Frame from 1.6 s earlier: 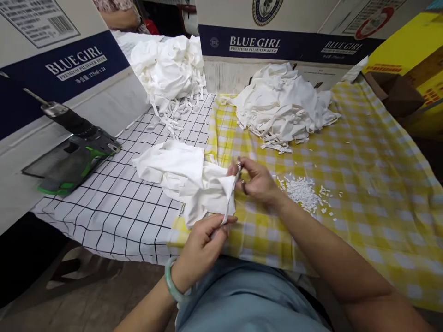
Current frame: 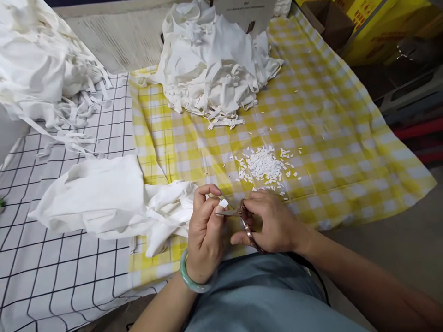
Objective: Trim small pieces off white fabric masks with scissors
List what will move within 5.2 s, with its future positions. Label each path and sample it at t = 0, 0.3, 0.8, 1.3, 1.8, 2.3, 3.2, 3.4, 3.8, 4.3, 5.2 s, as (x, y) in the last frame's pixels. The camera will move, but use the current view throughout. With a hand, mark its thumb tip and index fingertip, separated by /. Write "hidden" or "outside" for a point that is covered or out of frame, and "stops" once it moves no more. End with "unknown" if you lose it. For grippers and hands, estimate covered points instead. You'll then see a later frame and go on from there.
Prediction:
metal scissors with copper handles: (240, 213) (239, 214) (239, 214) (253, 209) (283, 195) (242, 216) (244, 215) (245, 214) (245, 213) (264, 202) (217, 196)
white fabric mask with straps: (173, 212) (174, 211) (177, 210) (186, 209) (187, 211) (171, 218) (177, 213) (179, 212) (181, 211) (185, 214) (171, 221)
left hand: (218, 206)/(231, 216) (220, 207)/(231, 217) (223, 207)/(234, 219) (240, 198)/(248, 212) (249, 201)/(259, 215) (218, 210)/(231, 222) unknown
right hand: (227, 240)/(250, 225) (225, 241)/(248, 225) (225, 239)/(250, 226) (240, 224)/(262, 226) (257, 220)/(262, 203) (227, 248)/(251, 229) (232, 238)/(261, 229) (234, 234)/(260, 229) (237, 229)/(259, 227) (256, 208)/(272, 214) (203, 214)/(213, 206)

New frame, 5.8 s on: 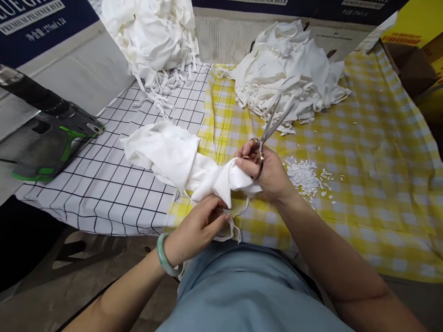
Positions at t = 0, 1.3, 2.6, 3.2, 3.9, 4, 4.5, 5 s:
metal scissors with copper handles: (263, 140) (286, 197) (248, 181) (273, 195) (276, 199) (277, 199) (283, 202) (327, 197)
white fabric mask with straps: (223, 181) (231, 186) (227, 183) (237, 171) (245, 171) (245, 171) (249, 173) (263, 200)
left hand: (228, 214)/(231, 212) (168, 204)/(174, 202) (230, 185)/(240, 193) (261, 179)/(266, 192) (273, 184)/(276, 196) (273, 185)/(276, 196) (280, 186)/(285, 200) (265, 186)/(261, 198)
right hand: (235, 162)/(246, 155) (260, 213)/(265, 210) (219, 193)/(230, 189) (259, 213)/(282, 210) (262, 211)/(285, 213) (263, 211)/(286, 214) (273, 210)/(295, 220) (300, 209)/(310, 208)

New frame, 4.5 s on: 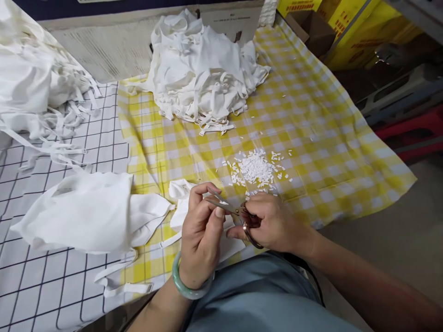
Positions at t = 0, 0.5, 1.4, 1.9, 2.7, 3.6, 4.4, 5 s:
metal scissors with copper handles: (237, 214) (276, 188) outside (200, 187) (115, 201) (169, 146) (66, 203) (207, 211)
white fabric mask with straps: (186, 203) (213, 223) (192, 43) (202, 69) stops
white fabric mask with straps: (80, 212) (80, 212) (80, 212) (80, 212) (92, 237) (165, 214) (145, 223) (159, 197)
left hand: (219, 207)/(229, 221) (202, 216)/(203, 232) (178, 75)/(174, 52) (165, 230)/(152, 223) (84, 315)/(110, 293) (93, 302)/(115, 296) (97, 298)/(115, 302) (167, 217)/(184, 232)
right hand: (228, 230)/(254, 228) (255, 214)/(267, 205) (199, 42)/(216, 47) (199, 204)/(203, 198) (114, 223)/(120, 201) (151, 176)/(172, 155) (58, 264)/(97, 216) (204, 237)/(217, 215)

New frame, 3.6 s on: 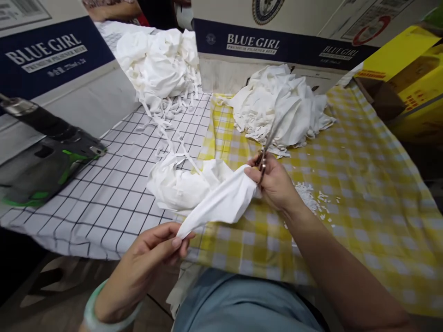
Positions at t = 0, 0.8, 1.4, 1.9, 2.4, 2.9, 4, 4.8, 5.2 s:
metal scissors with copper handles: (264, 153) (211, 164) (264, 212) (282, 223) (282, 223) (287, 221) (279, 188) (246, 188) (245, 181)
white fabric mask with straps: (223, 200) (214, 199) (228, 185) (229, 186) (229, 185) (231, 187) (207, 190) (219, 213) (221, 217)
left hand: (187, 234)/(191, 240) (212, 229)/(217, 238) (251, 201)/(256, 217) (272, 209)/(277, 216) (272, 210)/(279, 218) (279, 209)/(285, 219) (187, 153)/(194, 177) (211, 182)/(218, 182) (215, 184)/(215, 190)
right hand: (245, 168)/(256, 160) (204, 196)/(210, 178) (257, 232)/(273, 220) (274, 240)/(299, 240) (272, 239)/(297, 239) (279, 233)/(301, 241) (261, 190)/(273, 186) (226, 202)/(235, 194) (221, 200)/(227, 188)

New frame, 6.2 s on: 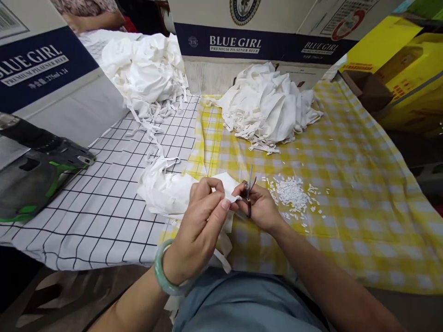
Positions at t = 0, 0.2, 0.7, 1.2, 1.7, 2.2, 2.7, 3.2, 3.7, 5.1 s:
metal scissors with copper handles: (248, 193) (252, 193) (260, 211) (264, 214) (263, 214) (289, 219) (311, 211) (273, 151) (247, 164) (221, 193)
white fabric mask with straps: (223, 192) (226, 214) (223, 195) (221, 196) (221, 195) (230, 201) (237, 206) (241, 166) (269, 87) (269, 87)
white fabric mask with straps: (165, 189) (165, 189) (165, 189) (165, 189) (165, 189) (165, 189) (165, 189) (165, 189) (165, 189) (204, 178)
left hand: (229, 201)/(240, 214) (237, 194)/(250, 207) (243, 199)/(253, 213) (250, 203)/(257, 217) (252, 204)/(260, 219) (284, 206)/(289, 222) (261, 220)/(257, 230) (246, 166)/(252, 155) (258, 171)/(253, 151) (188, 170)/(193, 184)
right hand: (227, 204)/(237, 199) (229, 206)/(237, 202) (248, 231)/(269, 224) (252, 231)/(275, 230) (252, 230)/(276, 231) (280, 226)/(301, 238) (289, 220)/(295, 211) (259, 161)/(264, 155) (250, 176)/(248, 173) (208, 204)/(219, 189)

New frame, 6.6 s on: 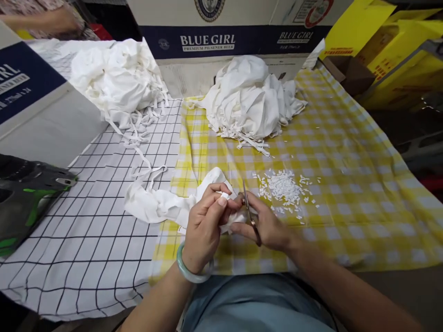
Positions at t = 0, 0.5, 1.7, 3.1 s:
metal scissors with copper handles: (248, 209) (275, 213) (281, 213) (214, 195)
white fabric mask with straps: (213, 194) (224, 195) (230, 194) (220, 210)
left hand: (224, 196)/(238, 208) (260, 199)/(267, 213) (272, 202)/(278, 216) (198, 185)/(203, 178)
right hand: (228, 225)/(235, 213) (259, 226)/(284, 223) (268, 221)/(293, 227) (214, 204)/(220, 199)

